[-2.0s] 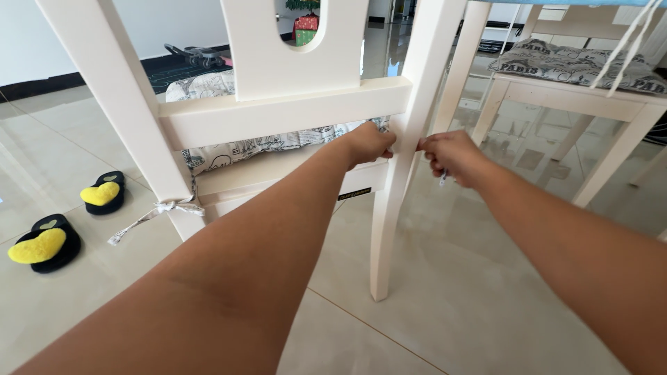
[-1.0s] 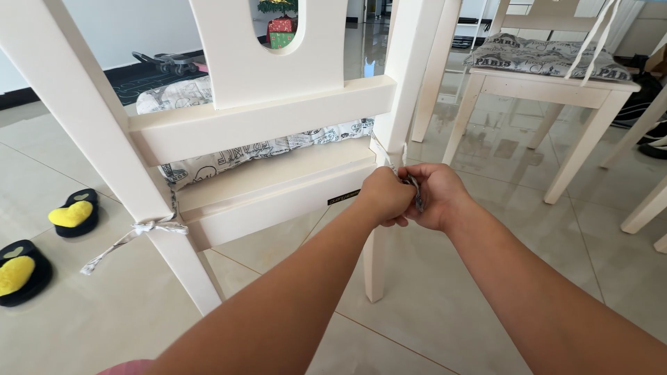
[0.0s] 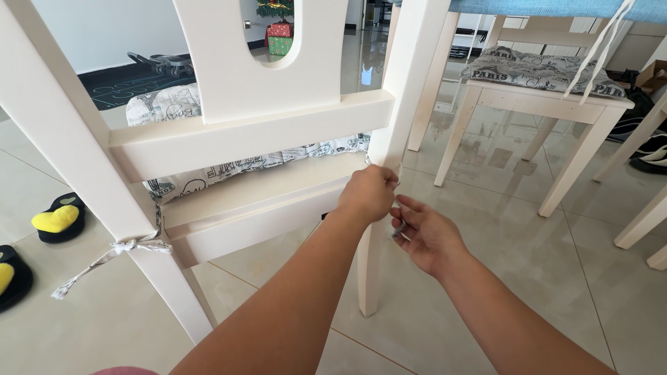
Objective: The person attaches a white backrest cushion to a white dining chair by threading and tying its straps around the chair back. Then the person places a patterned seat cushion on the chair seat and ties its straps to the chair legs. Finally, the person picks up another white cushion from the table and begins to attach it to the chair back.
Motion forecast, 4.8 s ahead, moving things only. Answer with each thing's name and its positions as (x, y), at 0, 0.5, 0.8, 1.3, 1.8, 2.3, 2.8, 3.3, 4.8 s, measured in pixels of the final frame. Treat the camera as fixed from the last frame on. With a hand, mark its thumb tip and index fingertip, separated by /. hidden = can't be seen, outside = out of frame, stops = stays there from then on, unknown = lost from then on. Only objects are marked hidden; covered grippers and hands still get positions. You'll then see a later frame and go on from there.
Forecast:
left hand: (390, 187)/(393, 185) (392, 192)/(390, 195) (391, 182)/(388, 188) (393, 176)/(393, 188) (398, 179)/(392, 183) (384, 176)/(380, 178) (377, 172)/(366, 171) (380, 170)/(380, 177) (396, 163)/(392, 168)
right hand: (407, 209)/(398, 200) (405, 166)/(397, 173) (403, 191)/(386, 177) (401, 176)/(398, 159) (398, 181)/(398, 176) (409, 189)/(405, 188) (429, 176)/(427, 177) (427, 190)/(429, 193) (403, 167)/(399, 163)

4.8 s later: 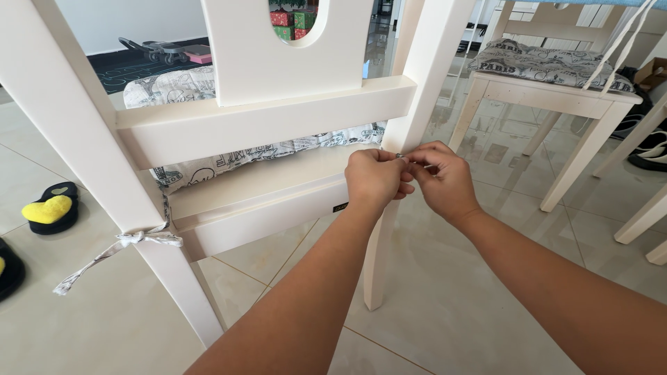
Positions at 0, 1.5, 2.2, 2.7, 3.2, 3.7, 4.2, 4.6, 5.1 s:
left hand: (405, 160)/(400, 165) (408, 170)/(408, 176) (405, 177)/(404, 162) (402, 168)/(402, 168) (402, 172)/(401, 170) (405, 172)/(403, 171) (402, 173)/(402, 171) (402, 173)/(401, 170) (393, 166)/(395, 165)
right hand: (411, 165)/(406, 160) (415, 175)/(399, 171) (410, 165)/(422, 159) (415, 161)/(416, 158) (410, 173)/(411, 162) (407, 174)/(415, 174) (419, 177)/(427, 164) (421, 179)/(428, 165) (428, 177)/(428, 165)

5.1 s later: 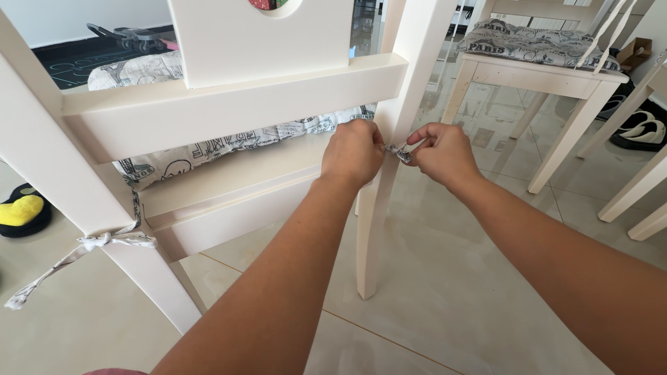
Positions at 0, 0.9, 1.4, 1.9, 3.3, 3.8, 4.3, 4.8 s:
Paris-print seat cushion with ties: (236, 127) (238, 123) (236, 128) (233, 132) (221, 150) (207, 146) (213, 153) (199, 145)
left hand: (376, 149)/(378, 148) (385, 145)/(380, 146) (384, 147)/(371, 153) (268, 178)/(238, 163) (183, 211)/(180, 200) outside (66, 191)/(70, 199) (59, 185)/(58, 190)
right hand: (413, 158)/(412, 147) (418, 144)/(414, 145) (404, 169)/(413, 155) (339, 181)/(338, 171) (286, 181)/(290, 161) (237, 200)/(237, 143) (173, 212)/(198, 179) (276, 154)/(281, 113)

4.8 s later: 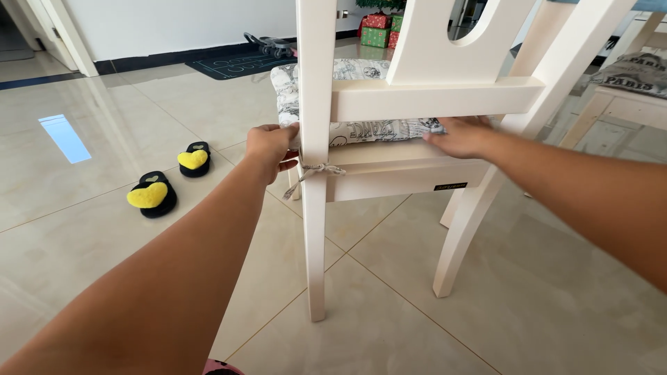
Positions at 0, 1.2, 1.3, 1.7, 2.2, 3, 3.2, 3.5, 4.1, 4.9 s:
Paris-print seat cushion with ties: (367, 121) (393, 93) stops
left hand: (296, 128)/(285, 132) outside outside outside unknown
right hand: (425, 138)/(433, 107) outside outside outside unknown

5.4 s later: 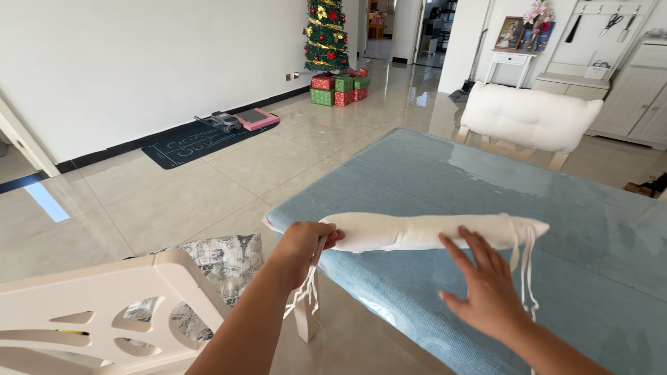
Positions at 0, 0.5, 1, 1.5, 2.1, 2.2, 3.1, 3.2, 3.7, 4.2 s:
white backrest cushion with straps: (427, 231) (350, 219) (206, 222) (89, 246) (97, 254) outside outside outside outside outside
left hand: (329, 226)/(336, 236) (267, 201)/(262, 219) (51, 185)/(54, 196) outside outside outside outside outside outside outside
right hand: (443, 296)/(441, 233) (418, 266)/(429, 236) (301, 251)/(312, 220) (200, 248)/(217, 227) (206, 249)/(216, 239) (177, 239)/(190, 235) outside outside outside outside

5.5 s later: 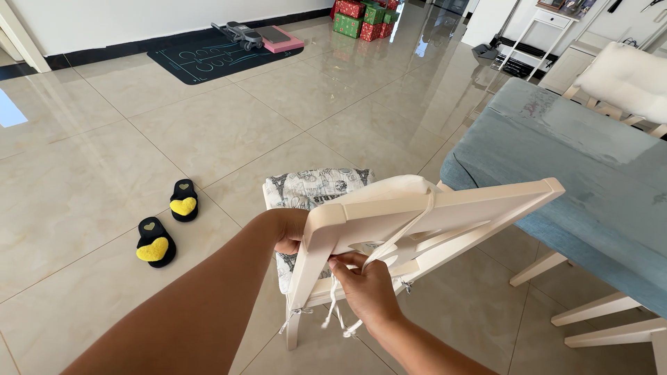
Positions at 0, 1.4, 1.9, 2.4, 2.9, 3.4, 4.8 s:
white backrest cushion with straps: (386, 198) (389, 193) (395, 193) (472, 167) (450, 189) (454, 188) (453, 195)
left hand: (331, 243)/(336, 239) (318, 232)/(319, 230) (422, 214)/(421, 222) (334, 230)/(342, 238) (357, 231)/(358, 235) (351, 243)/(348, 253) (363, 249)/(363, 250)
right hand: (334, 264)/(331, 263) (345, 274)/(349, 289) (346, 276)/(350, 287) (374, 267)/(374, 286) (388, 271)/(381, 285) (385, 280)/(392, 297) (411, 279)/(418, 310)

